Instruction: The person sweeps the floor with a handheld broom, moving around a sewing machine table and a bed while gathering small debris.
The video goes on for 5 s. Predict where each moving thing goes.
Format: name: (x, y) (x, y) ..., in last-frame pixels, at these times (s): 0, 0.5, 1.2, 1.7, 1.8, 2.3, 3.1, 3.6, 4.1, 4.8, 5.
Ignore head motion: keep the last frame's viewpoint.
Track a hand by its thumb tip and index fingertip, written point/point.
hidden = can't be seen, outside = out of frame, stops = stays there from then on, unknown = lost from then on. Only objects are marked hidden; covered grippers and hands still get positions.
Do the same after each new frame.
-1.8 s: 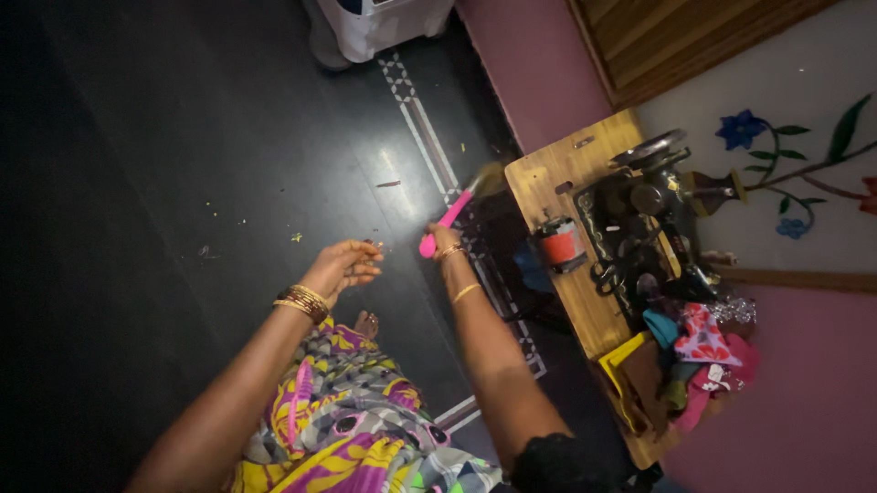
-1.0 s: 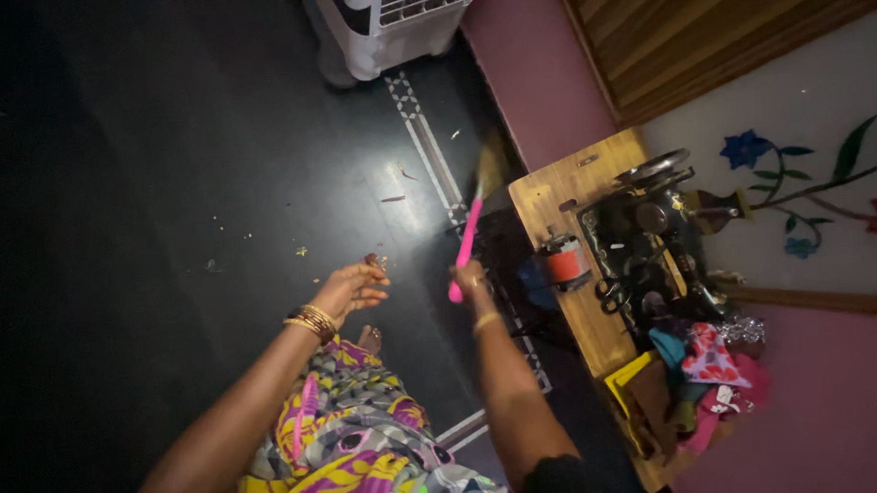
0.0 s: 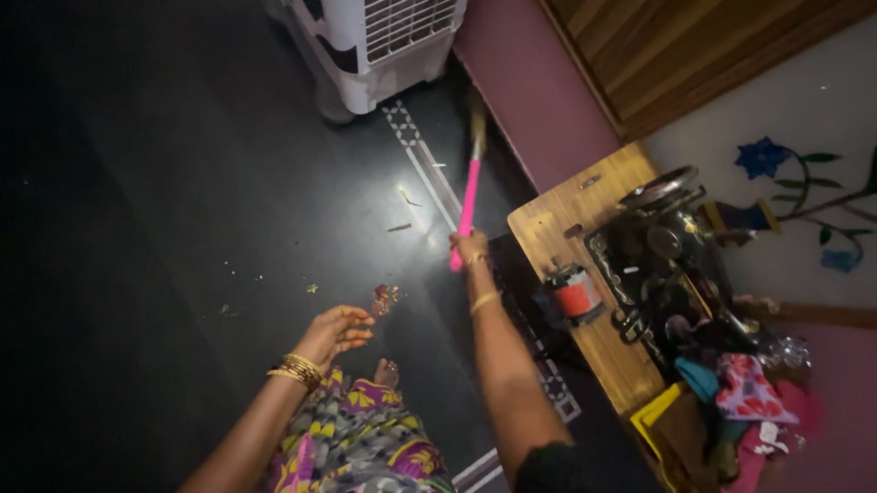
pink-handled grass broom: (474, 171) (447, 156) (419, 188) (475, 220) (464, 229) (411, 258) (424, 336) (352, 360) (426, 431) (387, 362) (383, 368)
left hand: (355, 313)/(364, 315) (346, 266)/(358, 268) (358, 275)/(371, 279) (352, 300)/(365, 302) (347, 312)/(360, 312) (312, 339)/(328, 338) (285, 359)/(298, 361) (294, 372)/(309, 371) (248, 355)/(263, 353) (252, 334)/(267, 328) (252, 312)/(269, 308)
right hand: (450, 235)/(453, 234) (447, 238)/(454, 225) (453, 267)/(462, 263) (451, 286)/(458, 283) (443, 293)/(449, 292) (435, 371)/(445, 352) (414, 454)/(425, 438) (347, 439)/(347, 437) outside/(393, 492) (376, 467)/(382, 455) (360, 438)/(360, 438)

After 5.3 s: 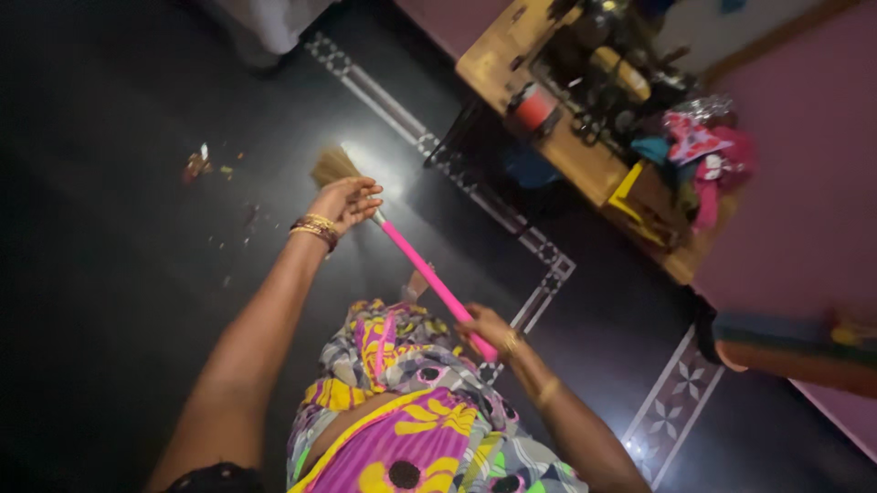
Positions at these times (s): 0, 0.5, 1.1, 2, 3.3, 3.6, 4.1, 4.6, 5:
pink-handled grass broom: (396, 237) (455, 247) (496, 299) (528, 360) (786, 425) (839, 383) (794, 323) (794, 357) (756, 309)
wooden table with black sewing machine: (600, 120) (584, 128) (590, 134) (570, 154) (570, 170) (561, 174) (541, 192) (573, 183) (573, 183)
left hand: (358, 182)/(370, 182) (452, 106)/(442, 96) (452, 110)/(432, 100) (421, 178)/(403, 166) (683, 319)/(676, 300) (646, 346)/(644, 331) (618, 377)/(617, 372) (699, 365)/(691, 357) (784, 264)/(779, 250)
right hand: (456, 329)/(455, 317) (478, 309)/(476, 311) (524, 416)/(524, 402) (552, 469)/(544, 467) outside (815, 406)/(808, 402) (844, 445)/(809, 424) (764, 367)/(756, 368) (813, 366)/(801, 368)

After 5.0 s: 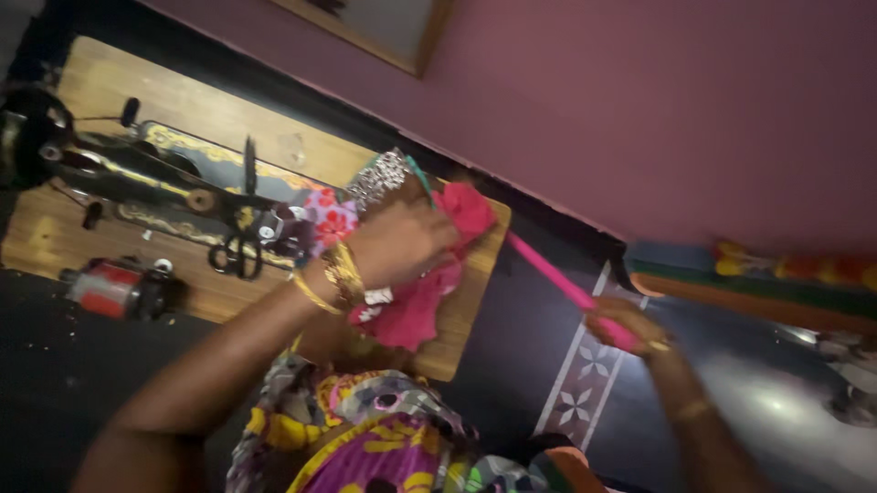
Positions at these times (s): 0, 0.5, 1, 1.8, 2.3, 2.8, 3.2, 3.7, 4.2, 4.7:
pink-handled grass broom: (537, 260) (556, 219) (354, 98) (322, 70) (224, 35) (261, 44) (274, 38) (534, 228) (502, 317) (412, 357)
wooden table with black sewing machine: (247, 212) (247, 212) (247, 212) (247, 212) (247, 212) (247, 212) (247, 212) (247, 212) (275, 157) (337, 201)
left hand: (445, 263)/(442, 246) (246, 149)/(247, 116) (190, 107)/(202, 85) outside outside outside outside outside (17, 165)/(48, 156) (112, 230)/(157, 225)
right hand: (590, 310)/(585, 312) (645, 215)/(641, 209) (443, 111)/(445, 105) (359, 51)/(366, 50) (373, 72)/(363, 62) (326, 23)/(322, 17) (415, 95)/(427, 92) (579, 271)/(593, 261) (520, 388)/(517, 387) (413, 326)/(412, 317)

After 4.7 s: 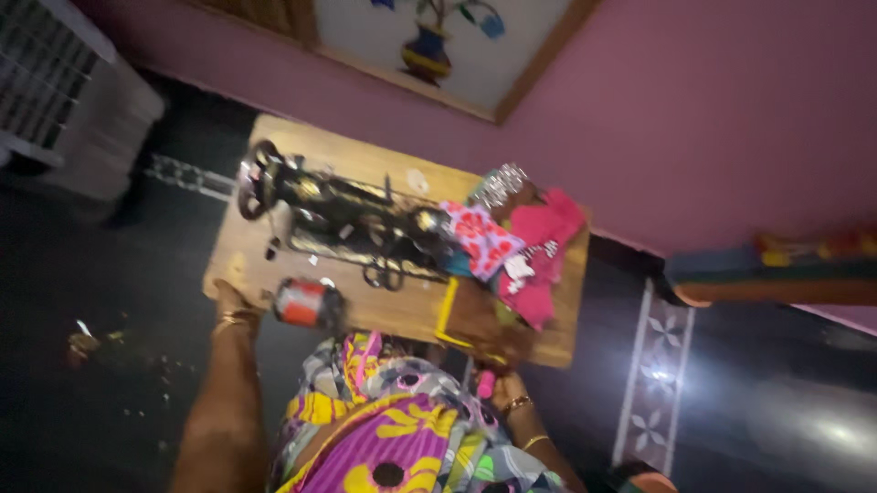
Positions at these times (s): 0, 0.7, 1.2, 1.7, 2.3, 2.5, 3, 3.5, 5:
pink-handled grass broom: (486, 382) (470, 358) (475, 351) (483, 326) (481, 322) (492, 341) (512, 339) (478, 375) (339, 345)
wooden table with black sewing machine: (397, 240) (396, 225) (398, 216) (405, 194) (407, 194) (414, 195) (416, 211) stops
left hand: (215, 270)/(247, 266) (221, 244)/(251, 244) (227, 239)/(253, 240) (238, 206)/(266, 204) (249, 195)/(278, 194) (276, 215)/(269, 226) (327, 322)/(328, 324) (364, 373)/(367, 371) (210, 454)/(227, 447)
right hand: (486, 351)/(481, 344) (480, 302)/(484, 294) (481, 289)/(485, 281) (479, 295)/(482, 285) (490, 289)/(487, 288) (493, 320)/(489, 325) (508, 369)/(516, 373) (518, 463)/(520, 453) (411, 431)/(417, 412)

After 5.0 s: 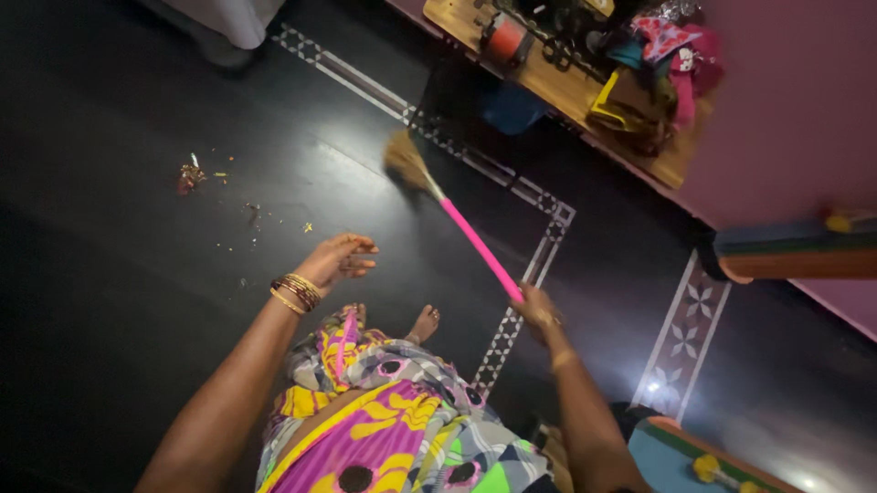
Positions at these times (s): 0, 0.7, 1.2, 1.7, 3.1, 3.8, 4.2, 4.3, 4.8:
pink-handled grass broom: (454, 212) (412, 255) (559, 371) (435, 327) (606, 391) (618, 429) (455, 322) (436, 305) (486, 327)
left hand: (359, 242)/(369, 246) (388, 256)/(395, 262) (389, 269)/(398, 272) (455, 289)/(462, 294) (572, 399)/(572, 404) (500, 372)/(496, 375) (440, 331)/(444, 335) (426, 315)/(433, 318) (310, 250)/(321, 255)
right hand: (506, 303)/(512, 291) (451, 355)/(461, 335) (529, 428)/(542, 424) (453, 409)/(461, 390) (568, 440)/(564, 440) (573, 402)/(569, 402) (417, 389)/(417, 392) (421, 391)/(424, 391) (439, 384)/(442, 390)

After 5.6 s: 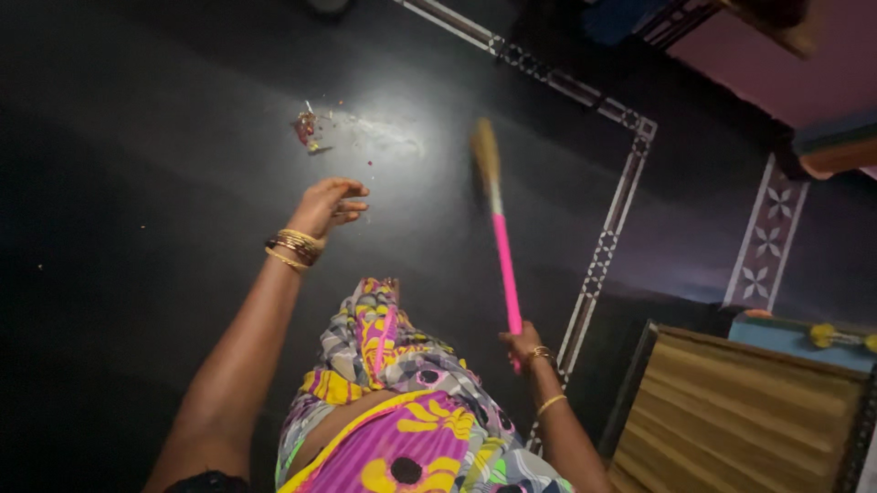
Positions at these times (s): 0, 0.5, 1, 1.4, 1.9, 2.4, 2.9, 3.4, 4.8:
pink-handled grass broom: (500, 230) (451, 257) (484, 257) (456, 314) (451, 258) (381, 295) (431, 251) (358, 278) (463, 286)
left hand: (346, 184)/(356, 188) (387, 235)/(394, 238) (398, 263)/(405, 265) (367, 267)/(377, 271) (335, 258)/(345, 261) (309, 226)/(323, 231) (314, 217)/(328, 219) (326, 224)/(338, 226) (320, 267)/(330, 271)
right hand: (495, 332)/(505, 326) (431, 323)/(437, 328) (490, 353)/(498, 347) (423, 357)/(425, 361) (464, 359)/(467, 351) (364, 327)/(365, 328) (438, 361)/(445, 357) (352, 312)/(351, 313) (442, 393)/(449, 392)

